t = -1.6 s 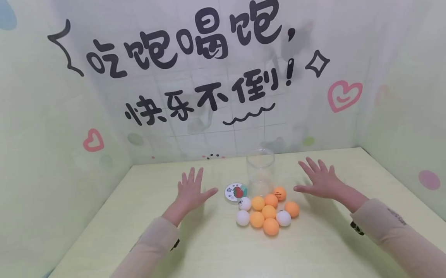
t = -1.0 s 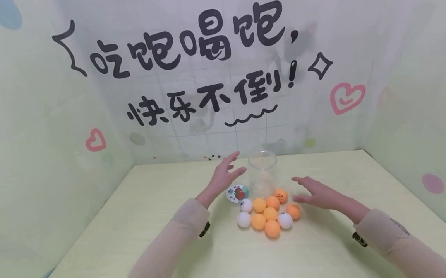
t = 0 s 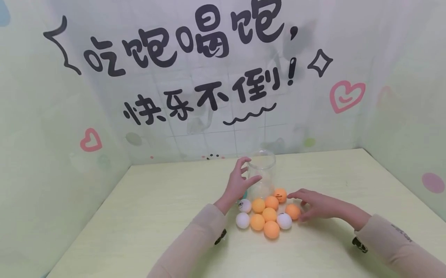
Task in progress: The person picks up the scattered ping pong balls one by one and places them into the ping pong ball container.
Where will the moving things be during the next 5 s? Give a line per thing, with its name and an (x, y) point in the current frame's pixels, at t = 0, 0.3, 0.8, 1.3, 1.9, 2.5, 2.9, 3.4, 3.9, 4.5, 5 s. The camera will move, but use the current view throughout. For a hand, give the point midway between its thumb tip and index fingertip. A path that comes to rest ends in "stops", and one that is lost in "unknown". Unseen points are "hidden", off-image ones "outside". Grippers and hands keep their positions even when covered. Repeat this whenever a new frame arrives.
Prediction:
orange ping pong ball: (293, 212) (293, 212) (292, 211) (292, 208) (293, 181) (292, 162) (285, 154) (273, 152) (254, 186) stops
right hand: (286, 208) (285, 211) (282, 212) (284, 207) (284, 183) (283, 163) (278, 156) (266, 153) (263, 155) (275, 161) (275, 185)

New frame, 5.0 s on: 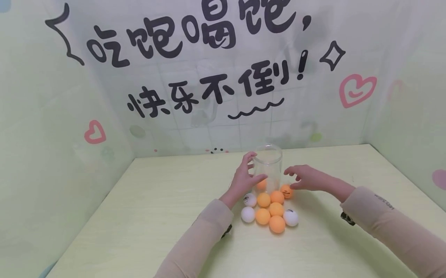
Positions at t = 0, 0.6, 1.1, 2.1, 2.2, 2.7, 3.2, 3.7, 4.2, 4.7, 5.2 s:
orange ping pong ball with logo: (286, 192) (286, 191) (287, 189) (290, 171) (291, 168) (293, 152) (286, 142) (277, 140) (269, 172) stops
right hand: (280, 182) (277, 191) (278, 190) (282, 173) (283, 170) (284, 155) (278, 145) (269, 144) (269, 145) (279, 150) (289, 172)

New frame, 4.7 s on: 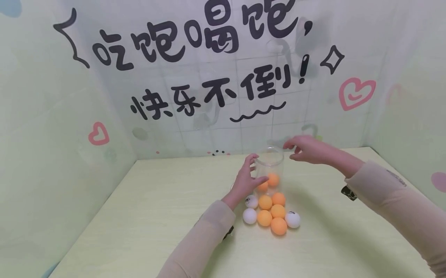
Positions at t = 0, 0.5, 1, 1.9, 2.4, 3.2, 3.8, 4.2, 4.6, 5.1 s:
white ping pong ball: (293, 219) (293, 219) (293, 219) (293, 219) (294, 217) (295, 196) (290, 173) (285, 157) (279, 149) (267, 176)
right hand: (281, 154) (290, 175) (287, 201) (285, 221) (286, 219) (286, 198) (283, 174) (278, 159) (271, 150) (269, 151)

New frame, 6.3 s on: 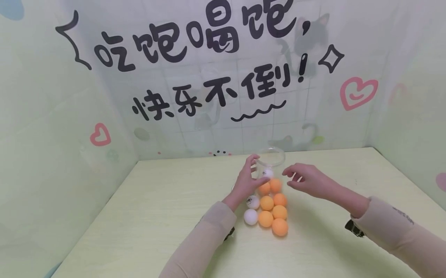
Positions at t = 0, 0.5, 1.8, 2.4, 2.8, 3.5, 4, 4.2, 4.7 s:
orange ping pong ball: (279, 227) (279, 227) (283, 227) (283, 210) (283, 188) (280, 157) (276, 150) (277, 151) (273, 182)
right hand: (279, 181) (272, 216) (276, 226) (276, 209) (276, 190) (273, 158) (270, 151) (269, 151) (274, 150)

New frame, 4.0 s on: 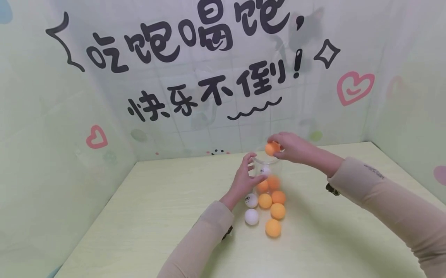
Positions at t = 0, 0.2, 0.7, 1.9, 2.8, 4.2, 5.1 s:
orange ping pong ball: (272, 148) (273, 149) (270, 180) stops
white ping pong ball: (252, 217) (252, 217) (252, 217) (252, 217) (252, 217) (234, 218) (234, 169)
left hand: (255, 164) (255, 165) (256, 164) (256, 164) (245, 163) (233, 221) (232, 170)
right hand: (266, 149) (265, 150) (270, 149) (268, 158) stops

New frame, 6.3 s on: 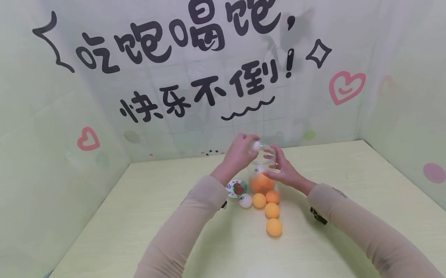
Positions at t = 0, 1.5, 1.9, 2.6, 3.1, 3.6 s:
white ping pong ball: (256, 146) (254, 169) stops
white ping pong ball with logo: (245, 201) (248, 200) (243, 206) (238, 202) (234, 182) (231, 168)
left hand: (252, 146) (243, 200) (238, 206) (234, 200) (231, 183) (228, 168)

